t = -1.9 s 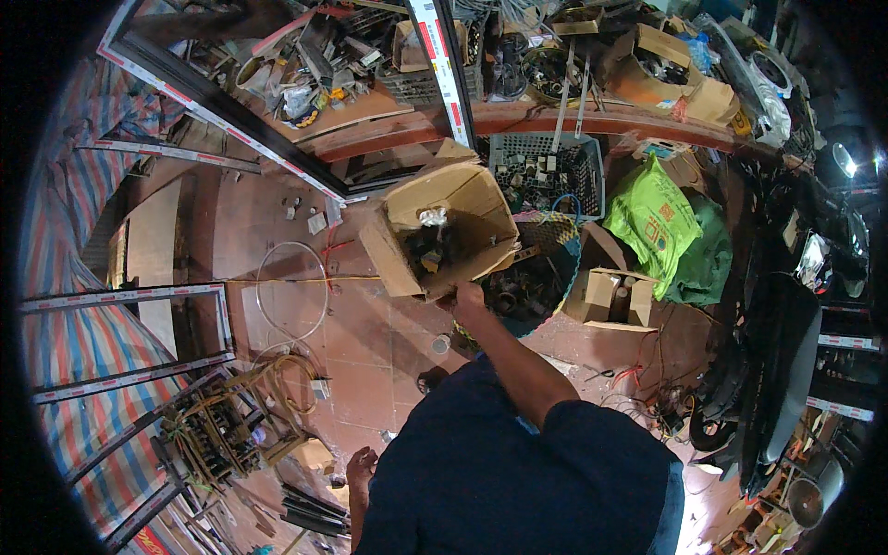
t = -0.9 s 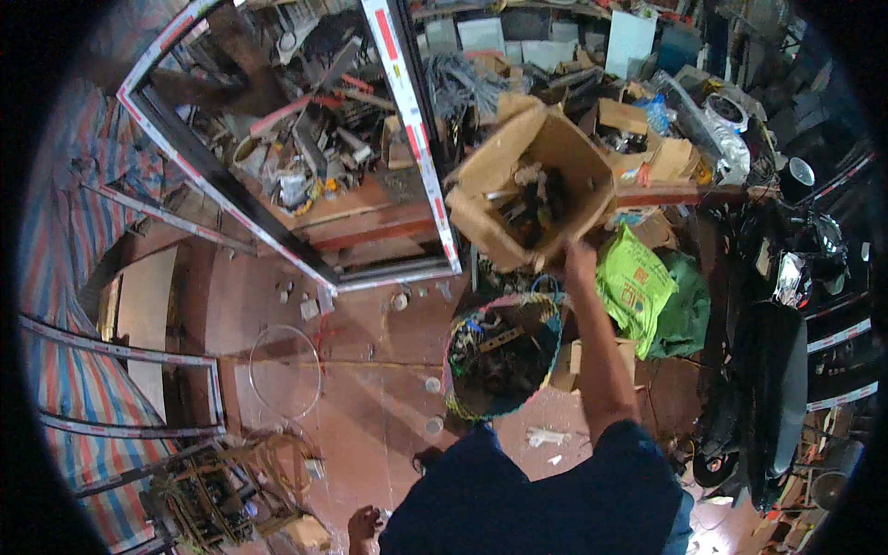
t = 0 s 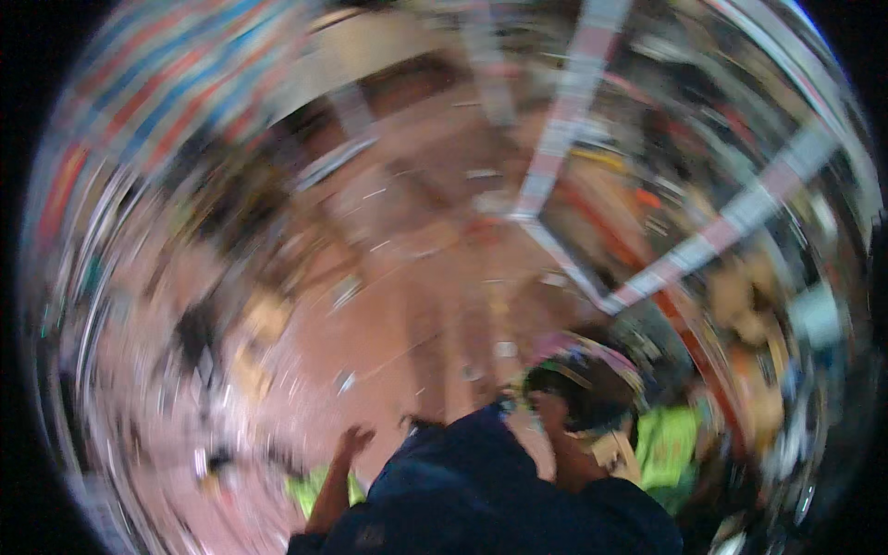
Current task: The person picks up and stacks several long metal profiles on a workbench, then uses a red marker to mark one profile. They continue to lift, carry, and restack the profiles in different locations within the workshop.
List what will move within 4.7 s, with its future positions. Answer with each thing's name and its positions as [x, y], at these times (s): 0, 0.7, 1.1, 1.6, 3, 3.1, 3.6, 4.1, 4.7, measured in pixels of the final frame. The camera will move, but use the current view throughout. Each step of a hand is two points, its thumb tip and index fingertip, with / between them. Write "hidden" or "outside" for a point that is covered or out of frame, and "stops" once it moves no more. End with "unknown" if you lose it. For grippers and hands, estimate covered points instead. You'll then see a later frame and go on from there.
left hand: [374, 440]/[373, 424] [342, 498]/[350, 499] [273, 487]/[281, 490] [246, 464]/[255, 469] [151, 479]/[158, 487] [145, 478]/[150, 486] [118, 471]/[115, 474] [119, 468]/[123, 471] [119, 455]/[126, 459]
right hand: [531, 402]/[528, 397] [355, 360]/[361, 361] [256, 338]/[259, 340] [215, 333]/[219, 336] [112, 387]/[114, 387] [104, 389]/[107, 389] [100, 400]/[100, 396] [105, 399]/[105, 395] [116, 397]/[116, 395]

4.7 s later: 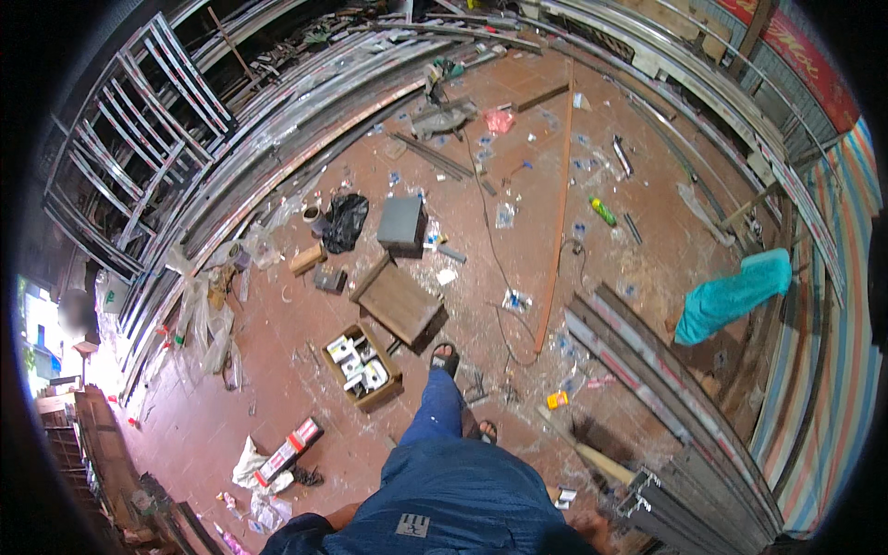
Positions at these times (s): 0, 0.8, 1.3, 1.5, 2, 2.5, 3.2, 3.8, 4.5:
left hand: [384, 495]/[380, 491] [475, 196]/[470, 195] [464, 178]/[461, 183] [486, 174]/[484, 178] [553, 92]/[548, 97] [547, 140]/[545, 143] [632, 132]/[628, 137] [695, 118]/[692, 121] [703, 116]/[700, 118]
right hand: [579, 516]/[586, 517] [542, 328]/[548, 334] [571, 286]/[575, 293] [590, 277]/[593, 285] [611, 204]/[608, 215] [661, 217]/[655, 223] [686, 209]/[680, 215] [778, 177]/[788, 193] [772, 175]/[786, 188]

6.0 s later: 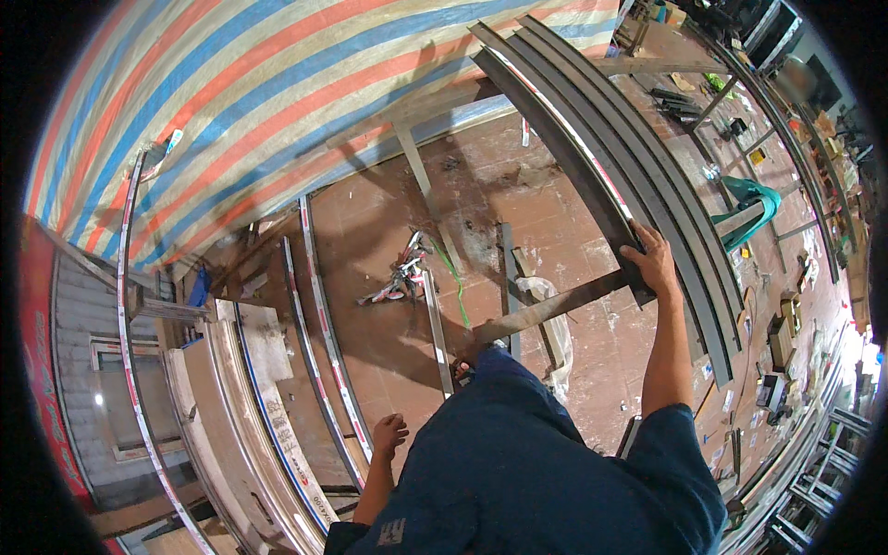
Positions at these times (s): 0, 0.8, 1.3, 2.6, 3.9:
long dark metal profile: [563, 160] [563, 160] [543, 167] [512, 175] [499, 166]
long dark metal profile: [577, 147] [575, 150] [567, 150] [542, 165] [526, 157]
left hand: [399, 415]/[400, 416] [482, 247]/[487, 250] [560, 184]/[557, 183] [533, 203]/[531, 204] [529, 208]/[525, 207]
right hand: [622, 252]/[632, 222] [613, 276]/[618, 241] [619, 267]/[635, 243] [592, 311]/[617, 281] [560, 311]/[597, 279]

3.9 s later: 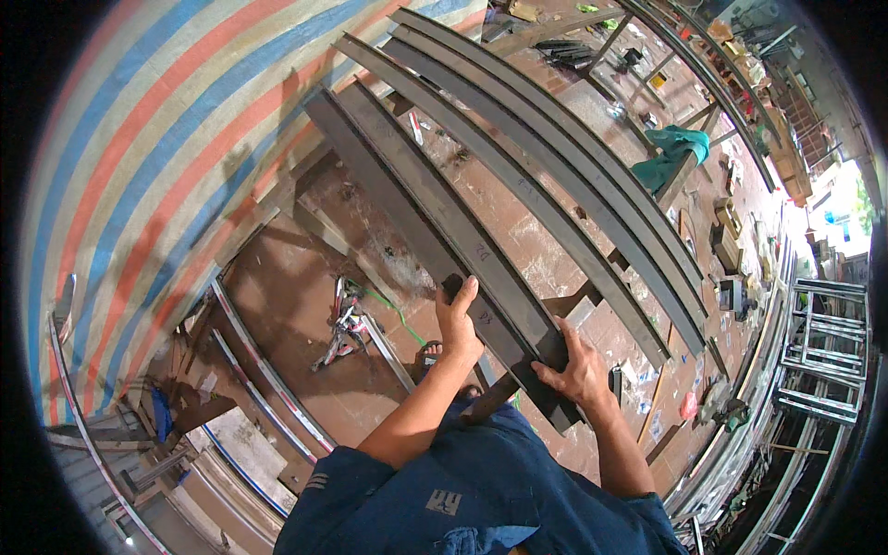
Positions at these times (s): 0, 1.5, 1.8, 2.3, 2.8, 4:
long dark metal profile: [423, 243] [530, 310] [631, 355] [733, 405] [756, 303] [676, 303]
long dark metal profile: [452, 222] [551, 286] [633, 339] [712, 423] [620, 482] [754, 310]
left hand: [470, 277]/[460, 264] [530, 364]/[555, 337] [615, 399]/[613, 371] [707, 427]/[711, 413] [743, 337]/[739, 322] [675, 331]/[664, 336]
right hand: [535, 369]/[560, 319] [588, 429]/[612, 387] [610, 456]/[634, 424] [652, 487]/[659, 474] [590, 507]/[582, 512] [740, 342]/[739, 344]

